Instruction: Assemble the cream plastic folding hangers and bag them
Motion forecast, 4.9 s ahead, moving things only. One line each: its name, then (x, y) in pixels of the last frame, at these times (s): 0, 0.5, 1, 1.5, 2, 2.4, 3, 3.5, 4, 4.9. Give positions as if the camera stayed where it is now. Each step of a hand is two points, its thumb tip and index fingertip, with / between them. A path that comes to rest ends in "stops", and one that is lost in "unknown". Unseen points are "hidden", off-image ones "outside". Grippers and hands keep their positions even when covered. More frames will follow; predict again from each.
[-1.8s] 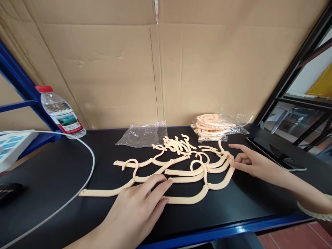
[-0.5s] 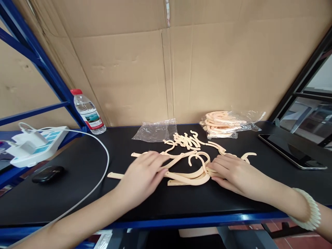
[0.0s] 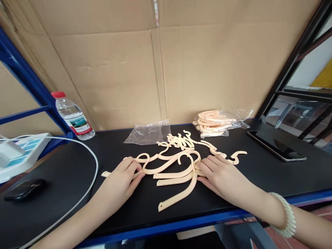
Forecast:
cream folding hanger: (143, 170) (141, 147) (162, 139) (157, 131) (144, 135) (145, 138) (141, 137) (148, 141) (151, 147) (143, 147)
cream folding hanger: (196, 173) (175, 174) (171, 171) stops
cream folding hanger: (193, 171) (176, 171) (173, 164) stops
cream folding hanger: (193, 166) (176, 165) (172, 162) stops
cream hanger arm extension: (203, 143) (203, 143) (203, 143) (203, 143) (203, 143) (190, 137) (195, 130) (188, 142) (206, 138) (203, 144)
left hand: (144, 171)/(140, 177) (142, 153)/(137, 152) (160, 144)/(159, 144) (171, 155)/(173, 149) (170, 143)/(173, 144) (169, 147)/(171, 147) (168, 146)/(168, 146) (178, 155)/(178, 155) (183, 157)/(183, 157) (175, 155)/(177, 150)
right hand: (199, 175)/(201, 173) (180, 177)/(183, 174) (204, 129)/(199, 125) (184, 135)/(182, 138) (191, 125)/(189, 131) (193, 139)/(195, 143) (200, 127)/(202, 129) (192, 132)/(197, 139) (189, 138)/(187, 142) (194, 147)/(195, 150)

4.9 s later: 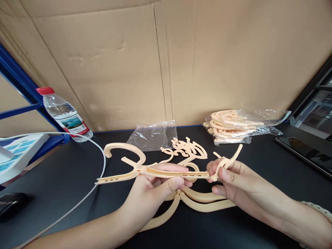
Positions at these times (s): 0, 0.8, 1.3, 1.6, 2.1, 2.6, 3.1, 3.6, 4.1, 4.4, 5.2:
cream folding hanger: (139, 169) (141, 177) (137, 175) (137, 173) (134, 177) (180, 198) (181, 219) (189, 213) (186, 206) (184, 214) (185, 222)
cream folding hanger: (153, 166) (153, 166) (153, 166) (153, 166) (153, 166) (153, 166) (153, 166) (153, 166) (153, 166) (153, 166) (161, 158)
cream folding hanger: (178, 195) (178, 195) (178, 195) (178, 195) (178, 195) (178, 195) (178, 195) (178, 195) (182, 196) (181, 201) (181, 202)
cream hanger arm extension: (226, 163) (221, 162) (235, 160) (242, 164) (234, 159) (248, 171) (255, 194) (255, 194) (279, 203) (274, 206) (272, 208)
left hand: (186, 179)/(189, 172) (190, 186)/(192, 178) (191, 186)/(193, 176) (189, 180)/(190, 175) (184, 174)/(183, 167) (149, 190)/(140, 167) (147, 200)/(145, 182) (146, 214)/(151, 200) (147, 213)/(156, 199) (151, 194)/(159, 180) (161, 153)/(160, 156)
right hand: (216, 169)/(216, 174) (213, 172)/(212, 181) (213, 170)/(221, 178) (213, 173)/(215, 180) (245, 142)/(243, 151) (249, 153)/(245, 159) (235, 161)/(236, 158) (237, 200)/(228, 181) (220, 224)/(212, 209) (216, 231)/(210, 212) (229, 181)/(227, 182)

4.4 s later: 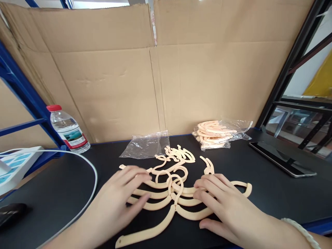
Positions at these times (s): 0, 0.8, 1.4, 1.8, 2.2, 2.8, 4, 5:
cream folding hanger: (175, 207) (176, 213) stops
cream folding hanger: (152, 170) (155, 161) (158, 151) (161, 146) (157, 155) (158, 162) (155, 160) (170, 181)
cream hanger arm extension: hidden (186, 153) (183, 151) (188, 144) (227, 141) (205, 153) (221, 152) (225, 207)
left hand: (147, 191)/(154, 181) (156, 159)/(155, 162) (157, 150)/(157, 152) (161, 146)/(160, 147) (158, 158)/(156, 157) (158, 163)/(158, 160) (157, 166)/(163, 160) (167, 190)/(183, 175)
right hand: (200, 217)/(195, 203) (206, 174)/(204, 175) (187, 153)/(188, 155) (189, 149)/(191, 152) (221, 144)/(224, 144) (204, 155)/(201, 161) (204, 152)/(210, 152) (214, 223)/(214, 222)

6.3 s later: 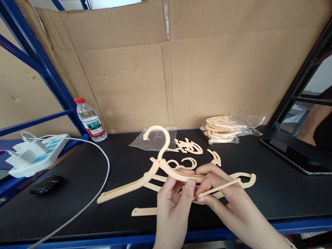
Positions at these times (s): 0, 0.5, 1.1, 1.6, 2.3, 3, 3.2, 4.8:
cream folding hanger: (158, 162) (149, 173) (153, 171) (153, 170) (152, 171) (149, 172) (150, 172) (159, 176)
cream hanger arm extension: (218, 188) (229, 172) (225, 174) (221, 172) (217, 171) (225, 171) (232, 177) hidden
left hand: (193, 178)/(193, 174) (189, 177)/(186, 179) (197, 181)/(190, 182) (196, 181)/(188, 183) (194, 181)/(187, 184) (189, 178)/(184, 183) (189, 178)/(183, 182) (182, 176)/(176, 183)
right hand: (201, 191)/(202, 201) (217, 177)/(214, 181) (219, 178)/(217, 190) (214, 175)/(216, 189) (208, 174)/(211, 187) (211, 180)/(212, 192) (214, 184)/(211, 192) unknown

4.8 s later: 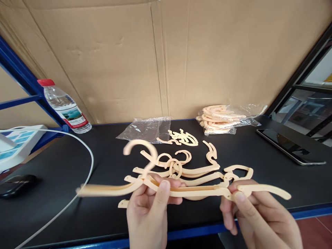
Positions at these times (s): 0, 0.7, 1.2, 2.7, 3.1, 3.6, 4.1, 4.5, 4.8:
cream folding hanger: (184, 195) (184, 195) (184, 195) (181, 193) (181, 189) (183, 178) (180, 174) (180, 182) (181, 181)
cream folding hanger: (144, 178) (176, 175) (176, 175) (182, 181) (184, 178) (185, 170) (183, 167) (182, 177) (183, 176)
cream folding hanger: (179, 181) (179, 181) (179, 181) (182, 188) (184, 184) (184, 174) (182, 170) (181, 177) (182, 176)
cream folding hanger: (172, 173) (172, 173) (172, 173) (179, 176) (183, 171) (185, 169) (185, 163) stops
cream folding hanger: (171, 163) (171, 163) (171, 163) (173, 161) (181, 144) (184, 141) (187, 160) (189, 171) (192, 172)
cream hanger arm extension: hidden (259, 140) (238, 153) hidden (236, 154) (236, 154) (236, 154) (226, 137) (216, 132)
left hand: (173, 177)/(166, 183) (148, 173)/(126, 151) (150, 173)/(142, 168) (179, 198)/(173, 184) (178, 192)/(177, 175) (179, 176)/(173, 172) (177, 176)/(181, 161) (175, 184)/(182, 172) (174, 179)/(183, 174)

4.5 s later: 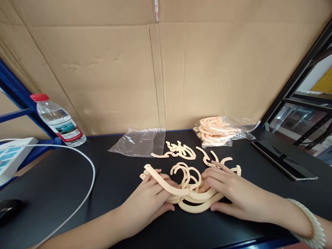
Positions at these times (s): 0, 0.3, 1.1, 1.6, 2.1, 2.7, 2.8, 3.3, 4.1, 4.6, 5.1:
cream folding hanger: (188, 193) (192, 193) (189, 191) (189, 191) (181, 185) (182, 182) (181, 182) (204, 169) (203, 162) (203, 162) (206, 159)
cream hanger arm extension: hidden hidden (249, 207) (232, 183) (235, 178) stops
cream hanger arm extension: (224, 162) (214, 154) (230, 171) (230, 171) hidden hidden hidden hidden hidden hidden hidden
cream hanger arm extension: (160, 156) (160, 156) (160, 156) (160, 156) (160, 156) (169, 154) (169, 153) (169, 146) (156, 163) (162, 168) (158, 166)
empty clear plastic bag: (139, 142) (139, 142) (139, 142) (139, 142) (139, 142) (139, 142) (139, 142) (129, 141) (126, 151) stops
left hand: (174, 206)/(181, 192) (173, 201)/(183, 195) (183, 216)/(185, 211) outside/(215, 225) (176, 209)/(187, 199) (172, 155)/(169, 156) (173, 154)/(169, 154) (165, 144)/(166, 145) (156, 162)/(156, 162) (165, 167)/(161, 169) (161, 168)/(161, 168)
right hand: (211, 208)/(205, 197) (209, 205)/(206, 193) (255, 206)/(243, 197) (245, 182)/(231, 176) (172, 181)/(183, 183) (174, 182)/(181, 190) (177, 182)/(181, 188) (194, 168)/(201, 167) (189, 158)/(179, 163) (184, 163)/(178, 161) (189, 162)/(179, 162)

